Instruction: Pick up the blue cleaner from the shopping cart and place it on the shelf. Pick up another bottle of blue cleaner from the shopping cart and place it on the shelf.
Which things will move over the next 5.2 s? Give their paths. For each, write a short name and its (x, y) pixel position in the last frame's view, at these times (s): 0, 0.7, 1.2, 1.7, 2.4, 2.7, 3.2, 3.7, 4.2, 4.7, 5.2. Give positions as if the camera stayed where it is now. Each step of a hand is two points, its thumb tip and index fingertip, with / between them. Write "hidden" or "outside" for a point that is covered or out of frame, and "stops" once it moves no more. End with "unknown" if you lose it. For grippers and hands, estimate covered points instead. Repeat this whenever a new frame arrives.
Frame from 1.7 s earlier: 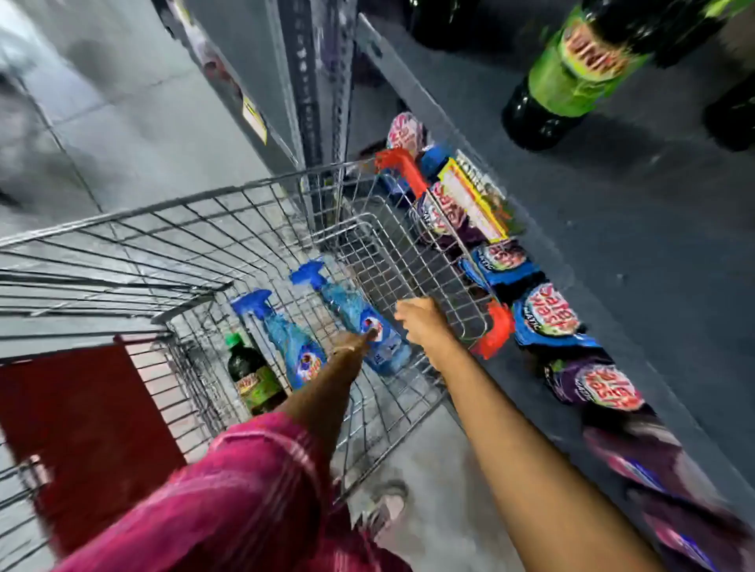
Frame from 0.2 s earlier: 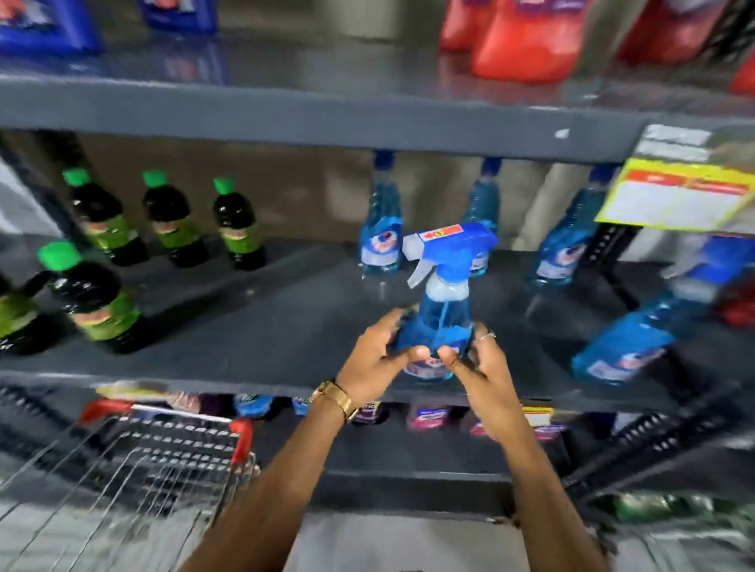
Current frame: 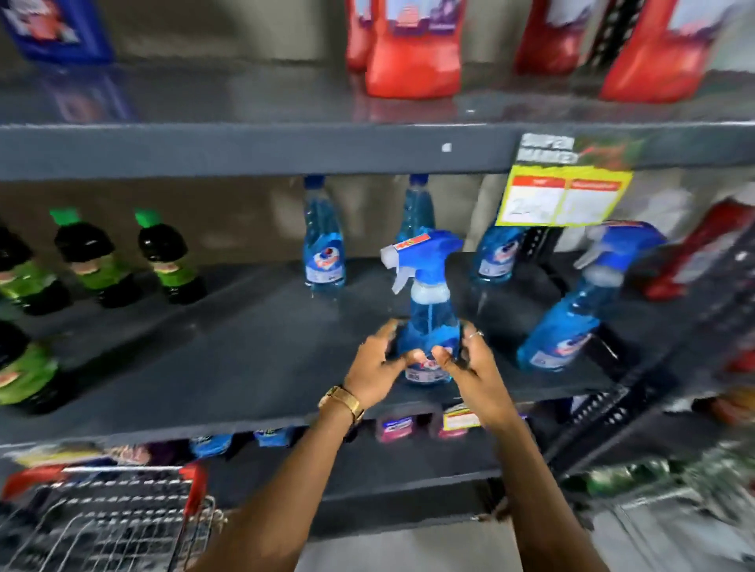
blue spray cleaner bottle: (428, 311) (395, 363) stops
blue spray cleaner bottle: outside outside outside outside outside (107, 479) (327, 314) (344, 320) (411, 324) stops
left hand: (421, 351)/(412, 326) (399, 348)/(383, 319) outside outside outside outside/(10, 564) (282, 382)/(265, 357) (321, 367)/(310, 341) (269, 380)/(246, 349) outside outside
right hand: (434, 348)/(436, 324) (420, 375)/(411, 370) (112, 535)/(107, 534) outside outside (46, 532)/(44, 494) (299, 349)/(305, 328) (334, 344)/(343, 320) (282, 375)/(292, 340) outside outside

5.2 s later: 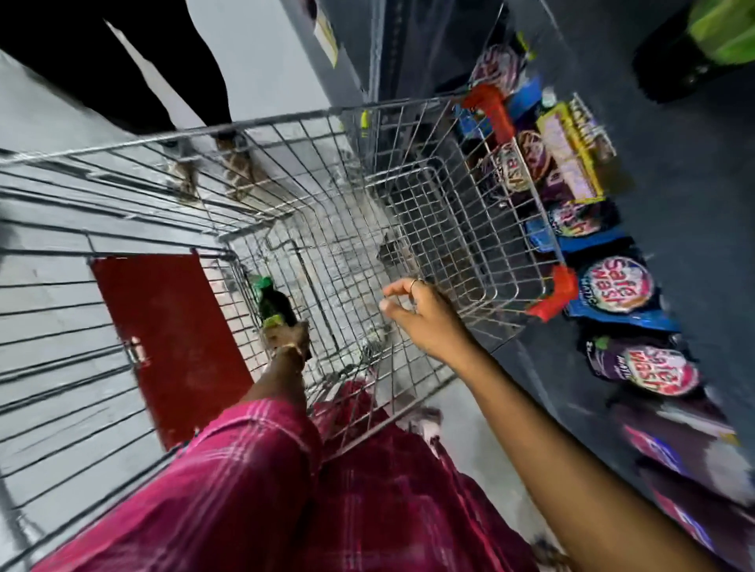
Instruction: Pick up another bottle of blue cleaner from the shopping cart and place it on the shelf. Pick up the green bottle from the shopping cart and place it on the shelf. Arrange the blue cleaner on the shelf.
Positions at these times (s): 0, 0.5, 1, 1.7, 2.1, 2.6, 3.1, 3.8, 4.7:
dark bottle with green cap and label: (276, 311) (314, 307) (459, 280) outside outside outside outside outside outside
left hand: (301, 323)/(281, 324) (340, 322)/(329, 326) (427, 332)/(437, 289) outside (689, 193)/(716, 137) (702, 186)/(720, 151) (701, 182)/(713, 148) (704, 189)/(714, 146) outside
right hand: (383, 301)/(383, 293) (390, 293)/(388, 284) (440, 308)/(465, 257) outside outside outside outside outside outside

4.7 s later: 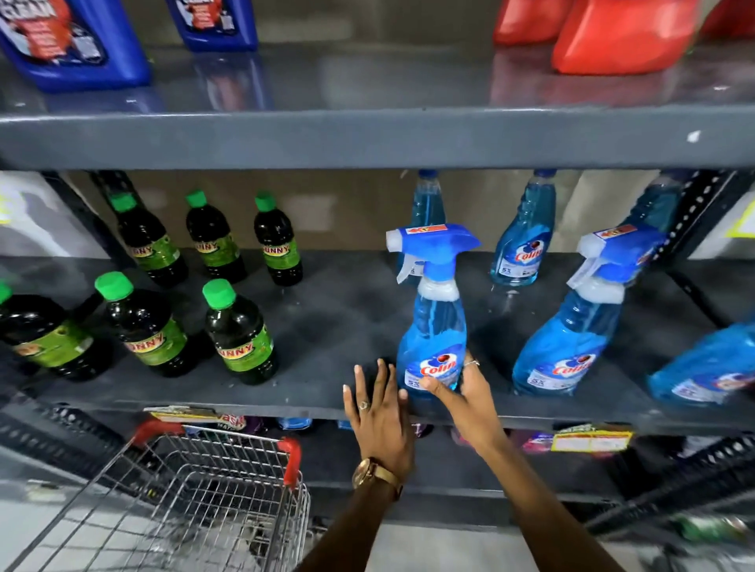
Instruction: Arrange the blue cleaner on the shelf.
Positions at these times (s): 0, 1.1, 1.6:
left hand: (400, 389)/(393, 369) (519, 382)/(498, 350) (510, 395)/(497, 359)
right hand: (422, 383)/(436, 360) (542, 373)/(569, 337) (550, 382)/(564, 350)

